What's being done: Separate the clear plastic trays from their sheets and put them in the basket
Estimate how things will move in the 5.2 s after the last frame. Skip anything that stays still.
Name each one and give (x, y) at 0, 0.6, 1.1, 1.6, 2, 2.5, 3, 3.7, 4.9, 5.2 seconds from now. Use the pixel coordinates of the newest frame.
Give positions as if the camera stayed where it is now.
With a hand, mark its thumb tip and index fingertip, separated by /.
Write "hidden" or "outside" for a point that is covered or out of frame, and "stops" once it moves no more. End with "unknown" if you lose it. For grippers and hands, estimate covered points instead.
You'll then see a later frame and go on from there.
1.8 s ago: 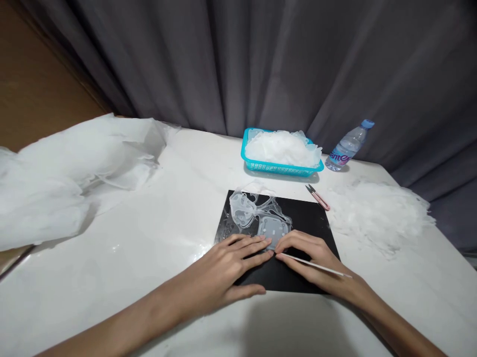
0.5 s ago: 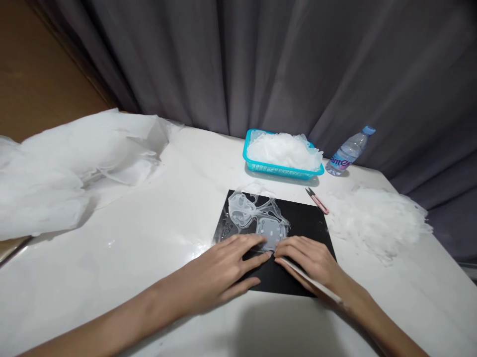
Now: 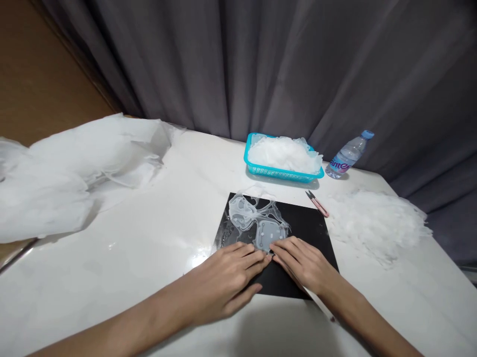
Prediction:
white craft knife: (316, 299) (331, 249) (329, 266) (291, 275) (282, 281) (304, 254) (283, 263) (295, 263) (296, 240) (308, 236)
clear plastic tray: (271, 236) (284, 224) (261, 231) (262, 233) (262, 236) (259, 250) (260, 267) (268, 276) (285, 273) (260, 252)
clear plastic sheet offcut: (245, 212) (247, 213) (238, 208) (238, 209) (239, 211) (243, 212) (249, 217) (258, 214) (274, 221) (277, 219)
left hand: (261, 287)/(274, 264) (265, 266)/(274, 261) (257, 223)/(257, 243) (268, 235)/(263, 230) (268, 237)/(266, 238) (270, 252)/(269, 253) (271, 257)/(265, 263) (273, 265)/(277, 251) (274, 288)/(286, 291) (259, 237)/(252, 242)
right hand: (276, 258)/(269, 248) (304, 221)/(293, 215) (305, 235)/(288, 234) (280, 247)/(274, 247) (281, 249)/(277, 254) (296, 244)/(291, 236) (270, 252)/(270, 253) (272, 261)/(277, 264) (291, 229)/(296, 238) (296, 227)/(297, 235)

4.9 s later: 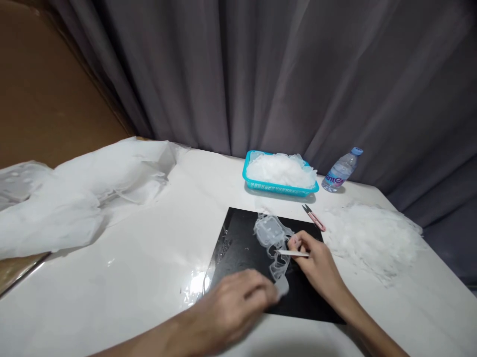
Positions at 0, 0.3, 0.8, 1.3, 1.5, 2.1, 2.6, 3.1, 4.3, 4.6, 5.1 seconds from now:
white craft knife: (293, 254) (304, 249) (294, 265) (296, 263) (291, 270) (306, 230) (283, 239) (428, 203) (290, 235) (403, 207) (313, 238)
clear plastic tray: (280, 287) (257, 265) (262, 274) (259, 282) (258, 284) (261, 275) (250, 254) (250, 254) (252, 257) (251, 254) (259, 251)
clear plastic sheet offcut: (272, 234) (274, 233) (273, 232) (273, 234) (272, 235) (278, 236) (278, 233) (387, 203) hidden hidden hidden
left hand: (269, 302)/(282, 305) (255, 250)/(249, 255) (269, 271)/(263, 265) (272, 268)/(268, 270) (272, 270)/(268, 276) (265, 264)/(265, 269) (260, 248)/(256, 244) (254, 236)/(259, 246) (250, 228)/(265, 247) (259, 246)/(264, 243) (246, 230)/(267, 234)
right hand: (288, 243)/(294, 252) (292, 240)/(294, 248) (274, 263)/(275, 271) (276, 260)/(275, 272) (275, 269)/(276, 276) (304, 232)/(304, 232) (288, 244)/(285, 242) (418, 210)/(417, 209) (301, 235)/(297, 238) (399, 215)/(397, 209) (304, 241)/(305, 237)

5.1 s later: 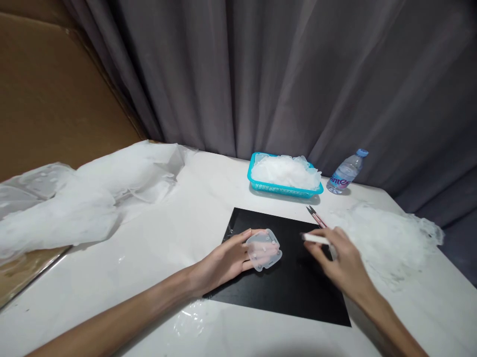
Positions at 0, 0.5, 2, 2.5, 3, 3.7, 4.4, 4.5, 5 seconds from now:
white craft knife: (317, 239) (304, 244) (359, 224) (394, 218) (371, 217) (354, 225) (342, 228) (343, 228) (310, 257)
clear plastic tray: (263, 250) (263, 251) (267, 258) (260, 218) hidden hidden hidden hidden hidden
clear plastic sheet of trays: hidden hidden hidden hidden hidden (133, 166) (145, 163) (144, 161) (209, 209)
left hand: (251, 229)/(272, 233) (262, 252)/(271, 238) (255, 233)/(276, 241) (258, 210)/(264, 205) (259, 140)/(255, 136) (124, 172)/(104, 167) (143, 122)/(145, 132) (141, 113)/(144, 123) (236, 149)/(235, 161)
right hand: (308, 242)/(309, 238) (314, 243)/(308, 247) (362, 227)/(359, 225) (396, 218)/(400, 224) (378, 217)/(381, 217) (359, 223)/(358, 228) (345, 228)/(345, 230) (346, 228)/(346, 230) (301, 252)/(306, 234)

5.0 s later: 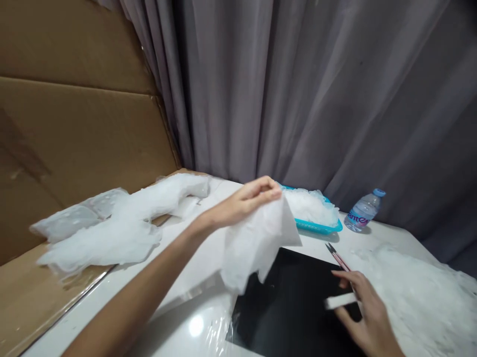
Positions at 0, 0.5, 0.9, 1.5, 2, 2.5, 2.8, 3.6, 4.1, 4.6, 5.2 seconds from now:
white craft knife: (341, 300) (332, 313) (324, 323) (339, 326) (424, 317) (433, 251) (327, 247) (314, 329) (330, 301) (330, 262) (310, 251)
clear plastic sheet of trays: (257, 238) (313, 302) (286, 277) (290, 272) (299, 256) (296, 298) (291, 306) (287, 305) (288, 310) (294, 312) (294, 312)
left hand: (281, 191)/(278, 198) (318, 236)/(309, 239) (268, 259)/(265, 246) (261, 239)/(260, 239) (283, 199)/(282, 197) (284, 229)/(275, 231) (274, 242)/(267, 239) (257, 252)/(255, 239) (251, 284)/(243, 272) (276, 281)/(279, 257) (272, 278)/(277, 252)
right hand: (331, 292)/(334, 273) (360, 313)/(348, 308) (314, 302)/(314, 282) (334, 288)/(327, 284) (384, 252)/(376, 251) (378, 233)/(369, 235) (328, 238)/(328, 243) (318, 324)/(325, 324) (339, 299)/(343, 299) (326, 271)/(330, 268) (309, 240)/(306, 243)

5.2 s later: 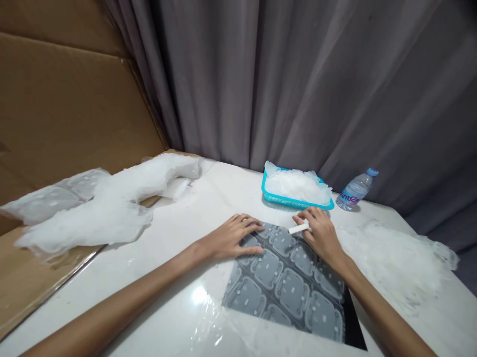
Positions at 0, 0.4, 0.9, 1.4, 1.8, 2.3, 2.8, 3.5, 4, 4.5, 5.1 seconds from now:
white craft knife: (299, 228) (278, 231) (269, 231) (279, 238) (270, 234) (285, 243) (305, 256) (317, 264) (323, 270) (334, 278) (338, 286)
left hand: (261, 253)/(267, 230) (255, 241)/(261, 224) (253, 243)/(257, 219) (255, 242)/(261, 222) (254, 243)/(259, 224) (254, 242)/(263, 221) (255, 241)/(261, 221) (260, 238)/(265, 230) (279, 265)/(287, 250) (278, 266)/(289, 255) (282, 271)/(299, 257)
right hand: (298, 218)/(295, 221) (259, 226)/(257, 233) (252, 229)/(251, 231) (262, 234)/(260, 238) (255, 230)/(252, 234) (269, 239)/(267, 245) (288, 251)/(287, 257) (297, 256)/(296, 263) (302, 262)/(299, 266) (310, 267)/(306, 272) (315, 272)/(309, 275)

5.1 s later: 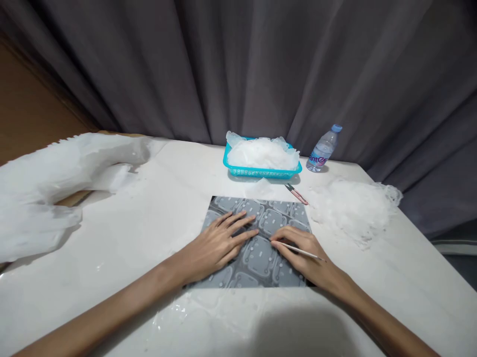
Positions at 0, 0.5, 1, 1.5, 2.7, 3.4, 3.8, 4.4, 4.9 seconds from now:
white craft knife: (297, 250) (307, 254) (334, 265) (361, 267) (273, 251) (256, 243) (264, 236) (206, 254) (201, 268)
clear plastic sheet of trays: (247, 262) (248, 262) (251, 261) (251, 260) (247, 262) (242, 270) (239, 267) (219, 277) (214, 280)
left hand: (245, 248)/(262, 231) (251, 263)/(265, 235) (250, 262)/(263, 236) (249, 263)/(263, 237) (244, 245)/(237, 236) (236, 261)/(238, 267) (224, 233)/(223, 224) (209, 213)/(204, 219) (208, 223)/(195, 222)
right hand: (276, 243)/(271, 246) (287, 246)/(282, 251) (310, 255)/(304, 262) (325, 253)/(321, 260) (264, 234)/(259, 227) (250, 223)/(252, 225) (251, 220)/(252, 224) (200, 241)/(208, 241) (202, 247)/(200, 250)

